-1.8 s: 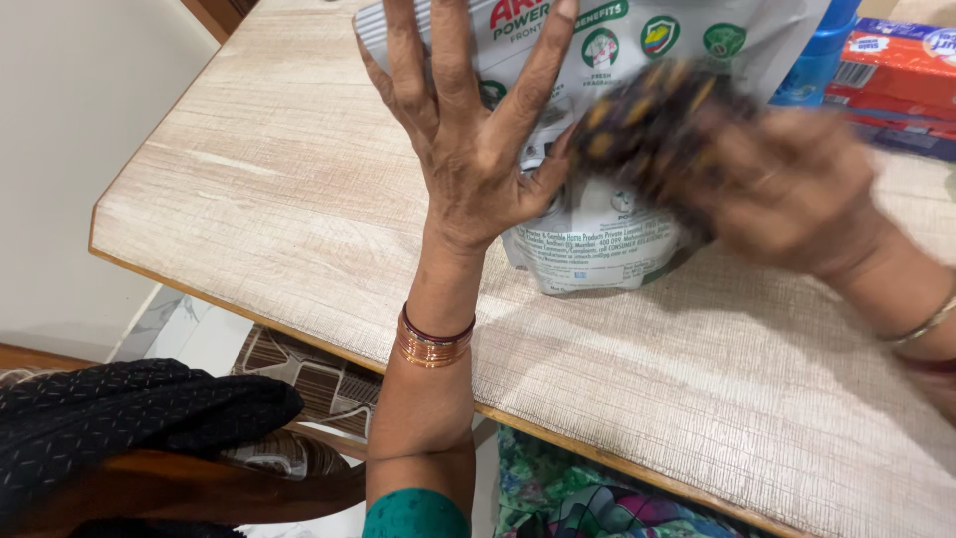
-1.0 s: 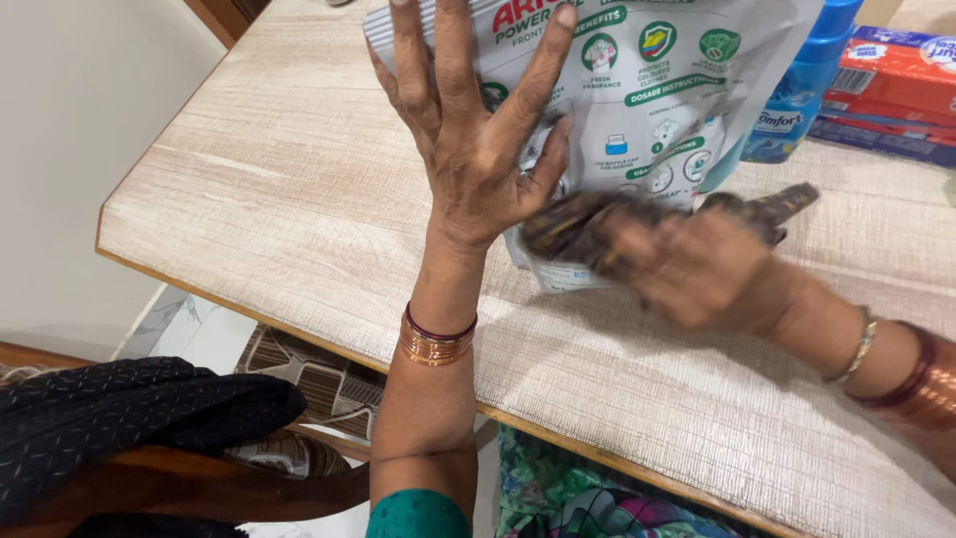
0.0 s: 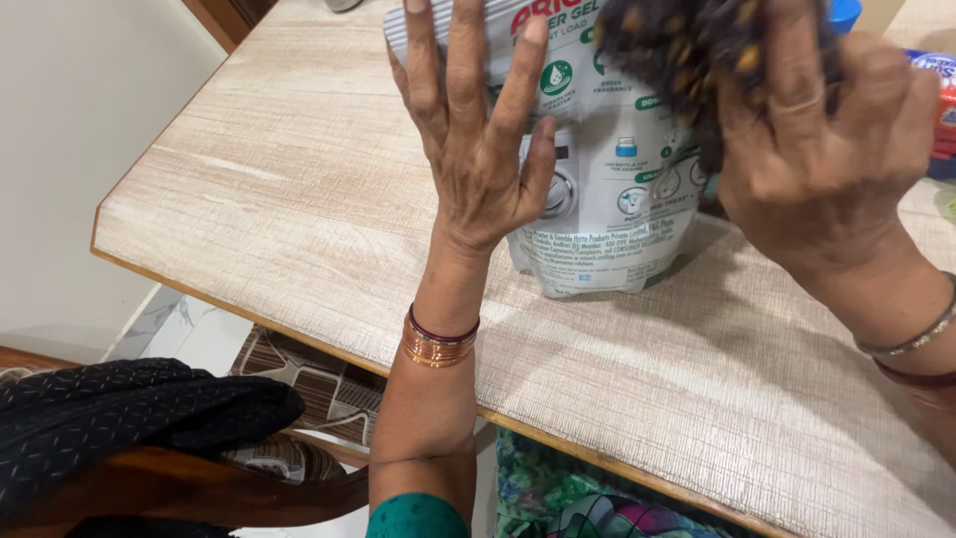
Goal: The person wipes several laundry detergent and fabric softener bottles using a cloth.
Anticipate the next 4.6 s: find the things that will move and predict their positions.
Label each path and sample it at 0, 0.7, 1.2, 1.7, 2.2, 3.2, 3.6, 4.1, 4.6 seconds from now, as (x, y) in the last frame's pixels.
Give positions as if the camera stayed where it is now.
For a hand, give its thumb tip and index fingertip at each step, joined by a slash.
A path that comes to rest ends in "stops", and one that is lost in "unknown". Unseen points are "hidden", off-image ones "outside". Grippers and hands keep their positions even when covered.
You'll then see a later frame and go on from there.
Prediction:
green and white Ariel detergent pouch: (597, 120) (622, 90) (620, 116) (598, 114) (562, 149) (548, 177) (562, 181) (567, 107) (560, 109)
dark cloth with yellow spots: (695, 52) (607, 127) (659, 243) (680, 247) (652, 136) (613, 251) (615, 309) (728, 175) (767, 96)
left hand: (553, 110)/(537, 42) (543, 135)/(513, 61) (553, 135)/(508, 62) (503, 99)/(391, 40) (490, 131)/(490, 147) (455, 201)/(428, 132) (472, 85)/(521, 63) (477, 87)/(453, 80) (456, 76)/(438, 108)
right hand: (715, 99)/(731, 56) (586, 158)/(585, 144) (609, 255)/(615, 243) (614, 290)/(584, 281) (662, 199)/(645, 145) (572, 314)/(624, 239) (573, 325)/(614, 231) (708, 140)/(753, 100) (754, 144)/(757, 68)

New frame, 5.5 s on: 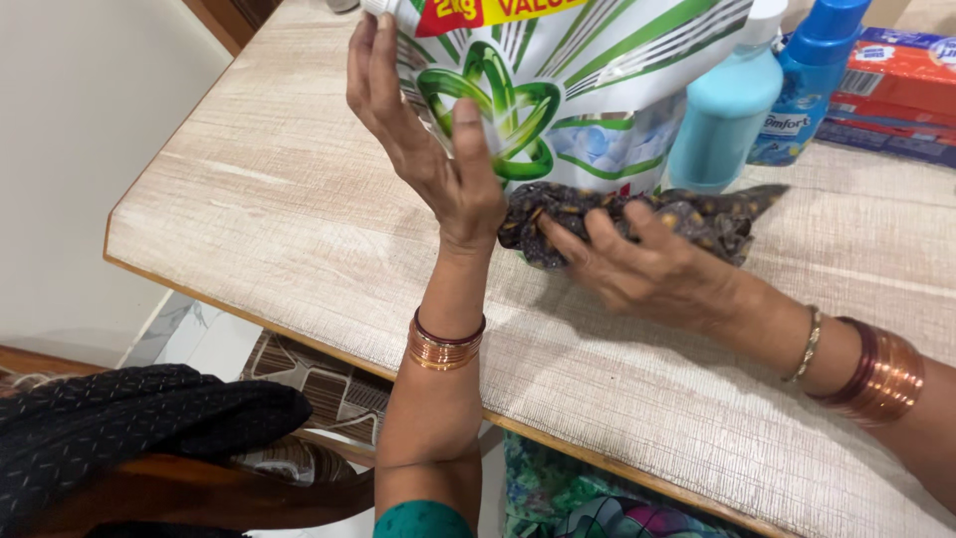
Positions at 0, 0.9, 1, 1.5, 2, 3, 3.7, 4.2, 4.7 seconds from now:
green and white Ariel detergent pouch: (568, 97) (575, 91) (580, 98) (567, 100) (471, 98) (438, 86) (427, 77) (416, 81) (416, 81)
dark cloth with yellow spots: (635, 221) (634, 156) (660, 203) (713, 224) (713, 238) (761, 266) (758, 273) (792, 274) (797, 277)
left hand: (466, 102)/(387, 53) (505, 97)/(402, 45) (518, 94)/(397, 39) (427, 81)/(432, 83) (324, 87)/(340, 105) (537, 202)/(545, 152) (536, 176)/(529, 130) (633, 110)/(625, 68) outside
right hand: (587, 259)/(577, 243) (603, 214)/(605, 194) (600, 247)/(598, 239) (614, 309)/(602, 286) (607, 297)/(590, 258) (630, 287)/(643, 259) (631, 290)/(645, 269) (661, 286)/(673, 284) (658, 287)/(668, 273)

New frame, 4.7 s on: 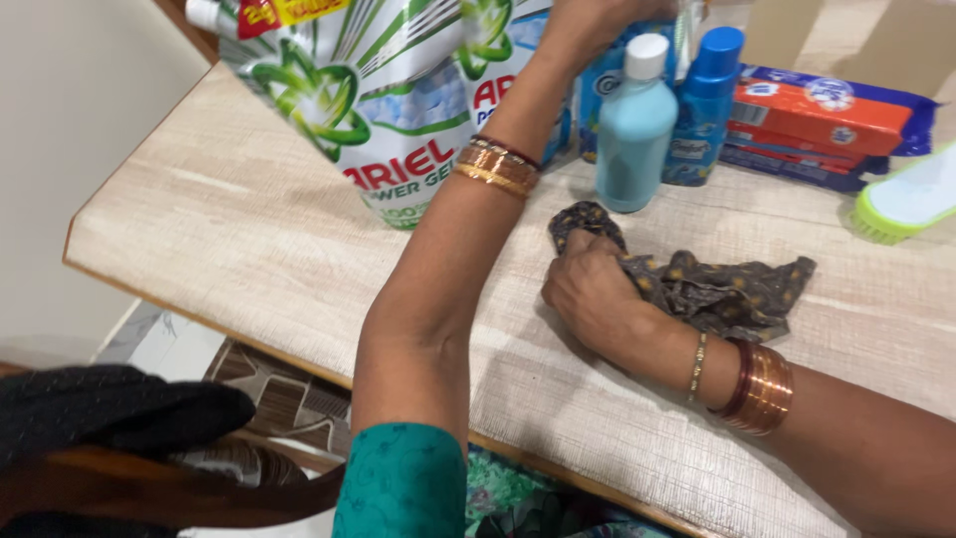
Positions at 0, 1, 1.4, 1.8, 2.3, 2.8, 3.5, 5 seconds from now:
dark cloth with yellow spots: (695, 287) (705, 281) (688, 283) (687, 277) (590, 239) (534, 190) (604, 246) (593, 234)
large blue Comfort bottle: (605, 82) (536, 88) (482, 93) (481, 164) (500, 156) (523, 138) (528, 155) (539, 150)
right hand: (579, 293)/(589, 280) (580, 284)/(596, 268) (571, 283)/(584, 282) (609, 297)/(617, 295) (520, 272)/(502, 260) (525, 228)/(530, 209) (530, 281)/(506, 256) (529, 267)/(521, 246)

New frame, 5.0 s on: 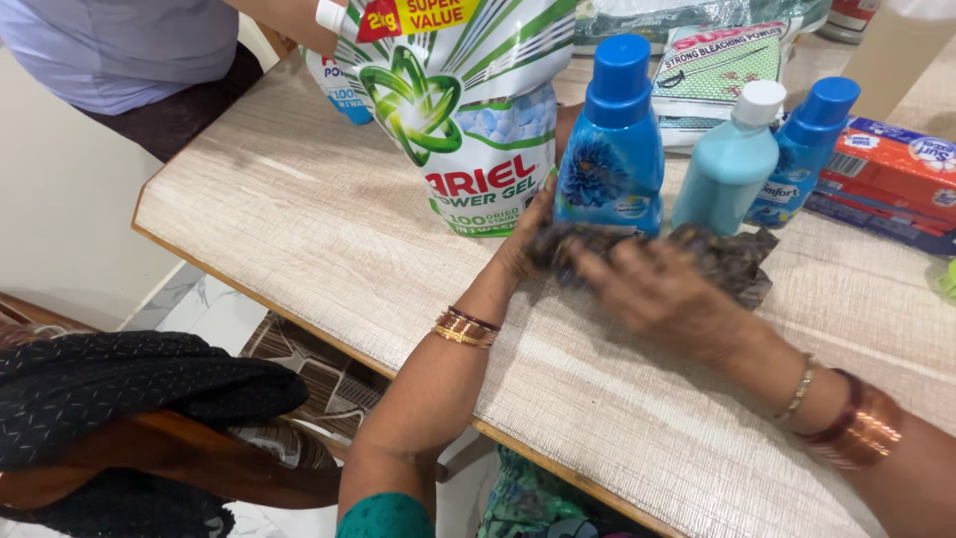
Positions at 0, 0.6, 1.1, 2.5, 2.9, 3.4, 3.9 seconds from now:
dark cloth with yellow spots: (680, 257) (688, 269) (623, 183) (654, 282) (626, 271) (693, 272) (685, 245)
left hand: (543, 170)/(601, 172) (550, 174)/(598, 169) (541, 207)/(595, 161) (578, 201)/(586, 198) (551, 186)/(575, 167) (510, 161)/(604, 174) (511, 175)/(595, 170)
right hand: (608, 285)/(600, 263) (615, 309)/(580, 282) (643, 242)/(616, 202) (631, 246)/(669, 228) (617, 295)/(637, 272) (611, 318)/(590, 288) (620, 286)/(590, 262)

